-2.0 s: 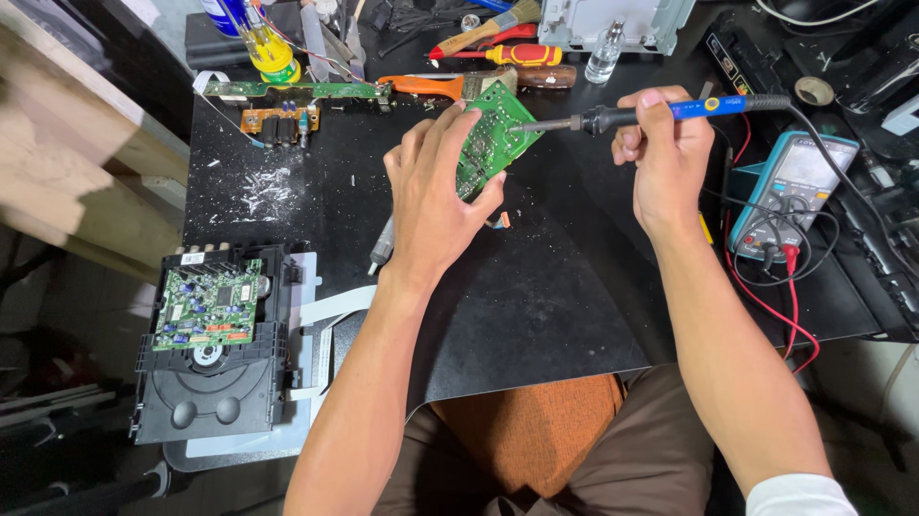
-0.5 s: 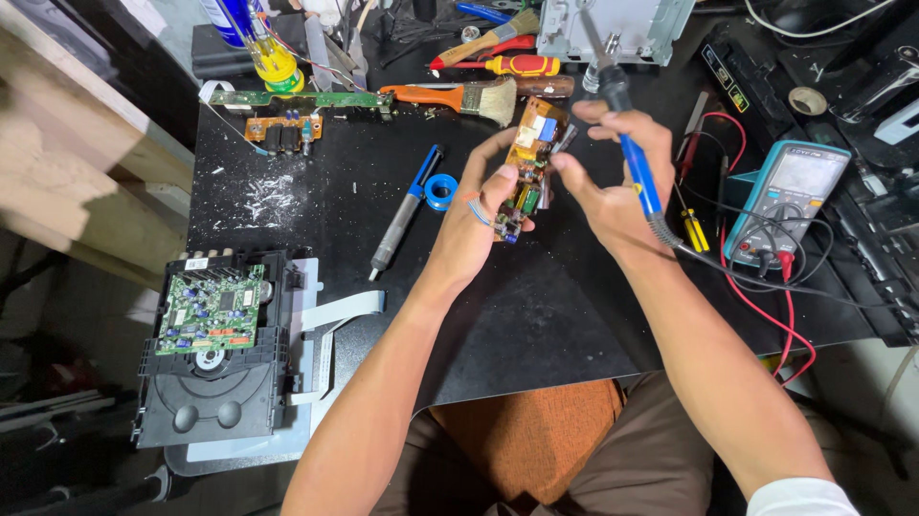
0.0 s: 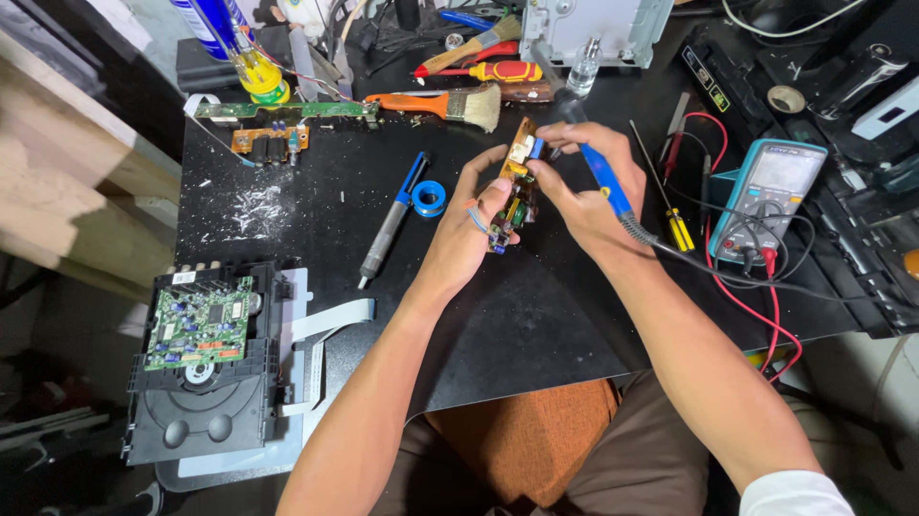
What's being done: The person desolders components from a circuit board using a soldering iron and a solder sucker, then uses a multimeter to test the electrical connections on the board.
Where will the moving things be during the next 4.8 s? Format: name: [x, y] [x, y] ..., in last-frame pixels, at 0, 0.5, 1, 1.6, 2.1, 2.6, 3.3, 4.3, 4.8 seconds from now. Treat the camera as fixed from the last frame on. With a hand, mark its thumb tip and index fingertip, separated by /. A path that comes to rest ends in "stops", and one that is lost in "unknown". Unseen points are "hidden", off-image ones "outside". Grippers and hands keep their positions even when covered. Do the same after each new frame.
green and tan circuit board: [514, 183] [516, 188] [508, 172] [477, 146] [478, 147] [478, 148] [508, 215] [494, 220] [494, 220]
blue soldering iron: [589, 151] [584, 162] [618, 156] [659, 121] [647, 125] [644, 124] [662, 122] [624, 133] [617, 137]
blue solder wire spool: [428, 198] [428, 198] [428, 198] [428, 198] [428, 198] [428, 198] [428, 198] [428, 186] [461, 183]
left hand: [504, 180]/[509, 154] [502, 176]/[517, 159] [512, 185]/[490, 142] [490, 193]/[449, 126] [490, 194]/[451, 127] [494, 196]/[452, 130] [522, 255]/[503, 175] [431, 201]/[434, 162] [457, 204]/[475, 171]
right hand: [531, 166]/[570, 131] [529, 162]/[557, 135] [581, 138]/[602, 108] [670, 102]/[628, 111] [651, 104]/[616, 121] [648, 105]/[615, 120] [668, 103]/[651, 109] [628, 108]/[622, 132] [615, 117]/[614, 130]

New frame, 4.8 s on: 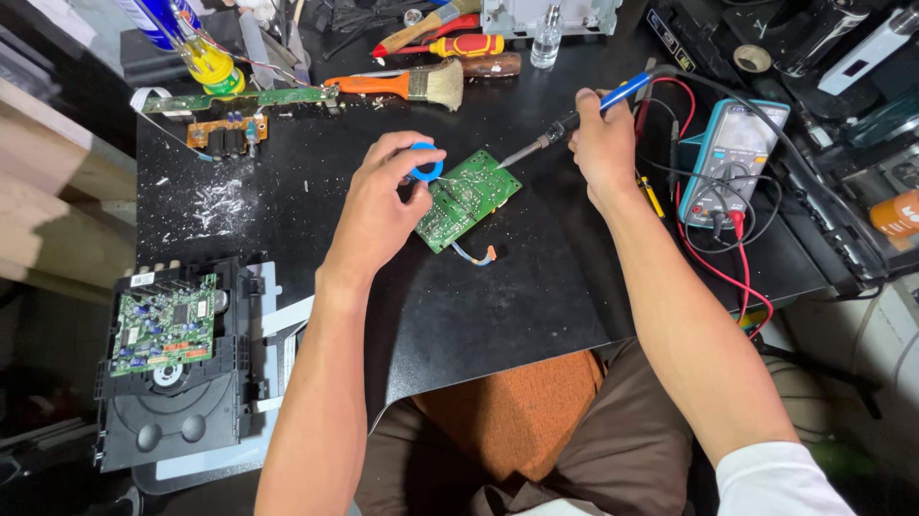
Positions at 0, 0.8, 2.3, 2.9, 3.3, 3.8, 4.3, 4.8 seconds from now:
blue and silver solder sucker: [345, 235] [345, 235] [345, 235] [345, 235] [375, 164] [342, 120] [400, 142] [408, 141]
left hand: [425, 185]/[440, 150] [425, 183]/[438, 150] [419, 178]/[427, 144] [416, 190]/[413, 172] [390, 188]/[366, 152] [351, 116]/[331, 88] [390, 128]/[369, 100] [407, 132]/[387, 108]

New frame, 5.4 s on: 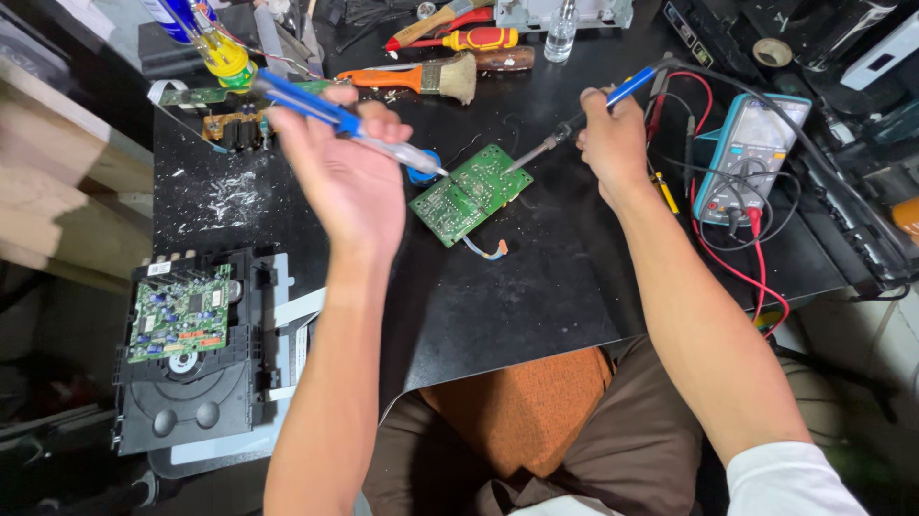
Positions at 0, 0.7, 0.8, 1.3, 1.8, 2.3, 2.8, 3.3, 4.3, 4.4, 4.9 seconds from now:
blue and silver solder sucker: [359, 129] [266, 130] [265, 134] [394, 135] [411, 142] [416, 142] [435, 143] [431, 139] [238, 115] [235, 119] [395, 144]
left hand: [273, 124]/[344, 102] [251, 118]/[273, 119] [238, 120]/[269, 123] [394, 125]/[391, 111] [412, 132]/[411, 122] [424, 133]/[424, 122] [454, 137]/[447, 127] [447, 134]/[446, 117] [254, 126]/[277, 124] [252, 126]/[275, 126] [391, 126]/[394, 118]

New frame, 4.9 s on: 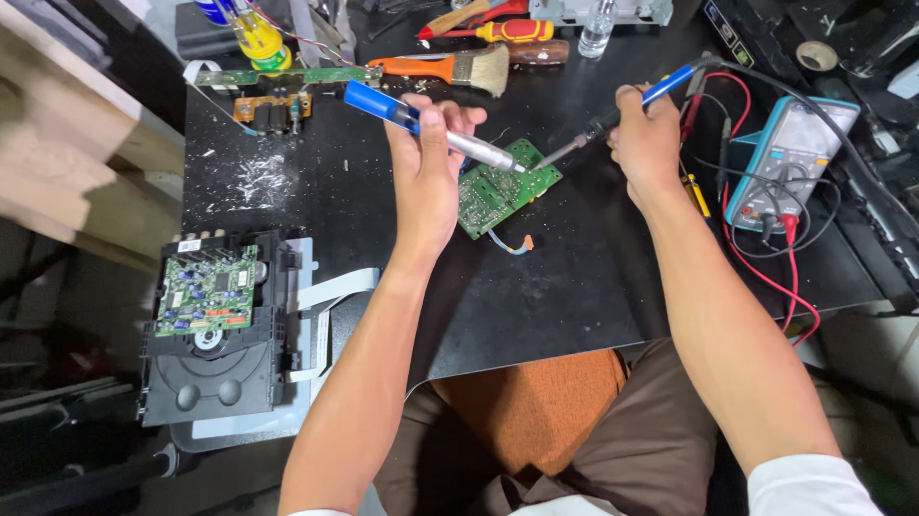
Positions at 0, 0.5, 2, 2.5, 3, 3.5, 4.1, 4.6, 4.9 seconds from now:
green and tan circuit board: [501, 189] [501, 189] [501, 189] [514, 187] [488, 132] [516, 156] stops
blue soldering iron: [629, 106] [626, 106] [647, 75] [649, 80] [648, 89] [596, 110] stops
blue and silver solder sucker: [434, 130] [441, 126] [410, 154] [398, 191] stops
small blue capacitor: hidden hidden hidden hidden [514, 89] [545, 111] stops
left hand: [430, 113]/[433, 106] [442, 116]/[439, 98] [431, 161]/[404, 145] [519, 228]/[497, 150] [469, 130]/[481, 128] [494, 149]/[520, 154] stops
right hand: [622, 88]/[620, 101] [620, 87]/[615, 99] [637, 64]/[630, 44] [634, 67]/[631, 41] [622, 73]/[627, 44] [542, 126]/[572, 77] stops

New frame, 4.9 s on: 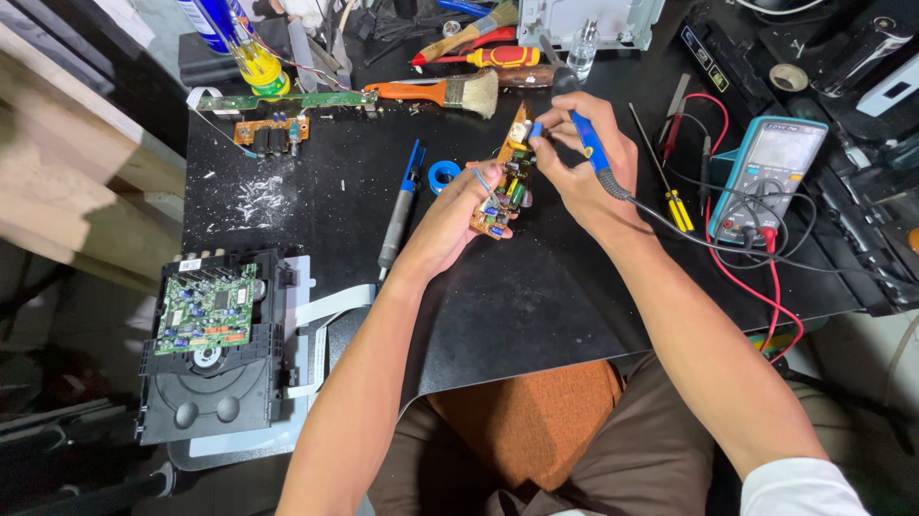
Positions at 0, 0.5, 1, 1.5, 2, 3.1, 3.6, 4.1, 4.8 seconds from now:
green and tan circuit board: [508, 172] [507, 168] [510, 167] [516, 171] [515, 143] [478, 103] [470, 19] [453, 25] [488, 39]
blue soldering iron: [582, 126] [597, 121] [628, 111] [640, 112] [654, 105] [638, 111] [628, 112] [640, 106] [640, 90]
small blue capacitor: [536, 129] [549, 118] [574, 97] [588, 90] [601, 85] [584, 94] [578, 98] [587, 91] [590, 75]
left hand: [489, 168]/[510, 171] [486, 165]/[512, 168] [465, 155]/[524, 167] [465, 159]/[524, 174] [517, 194]/[473, 130] [478, 135]/[455, 85] [409, 30]/[523, 19] [397, 27]/[521, 12] [435, 33]/[547, 31]
right hand: [534, 140]/[560, 100] [548, 131]/[579, 89] [576, 113]/[616, 78] [587, 106]/[632, 74] [599, 99]/[647, 66] [587, 105]/[627, 71] [578, 109]/[618, 76] [590, 102]/[636, 72] [586, 98]/[626, 61]

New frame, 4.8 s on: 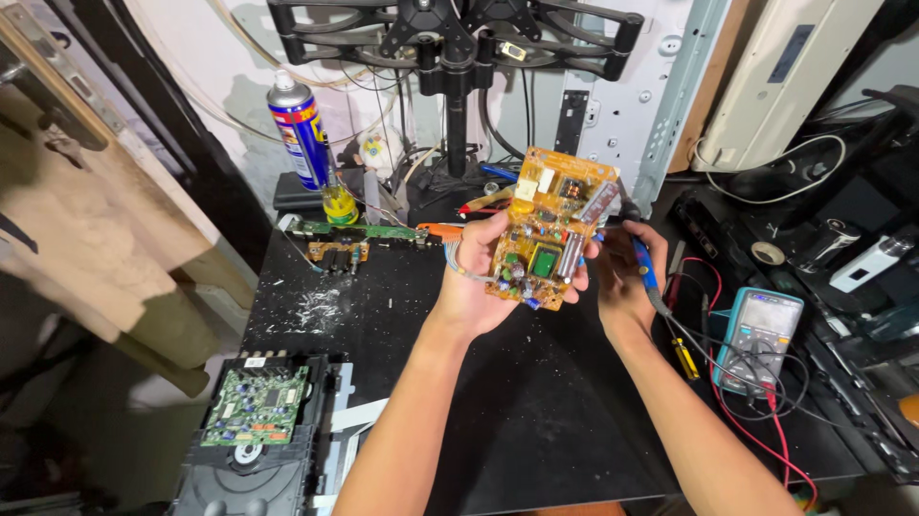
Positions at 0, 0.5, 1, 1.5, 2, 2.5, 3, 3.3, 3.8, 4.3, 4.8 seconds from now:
green and tan circuit board: [550, 229] [555, 242] [563, 294] [552, 323] [553, 334] stops
blue soldering iron: [640, 251] [648, 251] [649, 250] [630, 252] [586, 268] [591, 267] [634, 245] [781, 233] outside outside outside
small blue capacitor: [600, 236] [604, 238] [596, 249] [570, 252] [532, 282] [531, 289] [537, 326] [558, 319] [801, 331] [886, 353] outside
left hand: [501, 211]/[576, 215] [513, 226]/[573, 207] [541, 300]/[541, 274] [540, 352]/[541, 299] [534, 294]/[531, 275] [537, 296]/[534, 286] [549, 328]/[545, 322] [568, 324]/[569, 315] [809, 332]/[808, 333] [886, 344]/[890, 366] outside
right hand: [597, 253]/[628, 229] [602, 249]/[637, 228] [603, 251]/[636, 229] [580, 260]/[612, 233] [545, 290]/[564, 255] [554, 285]/[570, 252] [614, 246]/[627, 228] [776, 228]/[774, 198] outside outside outside

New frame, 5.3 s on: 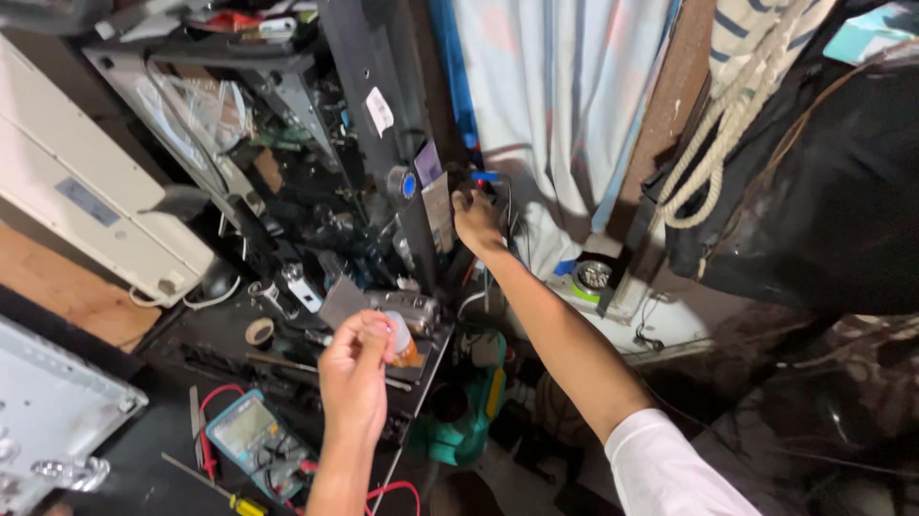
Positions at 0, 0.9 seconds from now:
small blue capacitor: [381, 321] [180, 437]
left hand: [381, 323]/[387, 318] [167, 441]/[181, 426]
right hand: [458, 187]/[467, 196] [258, 376]/[258, 375]

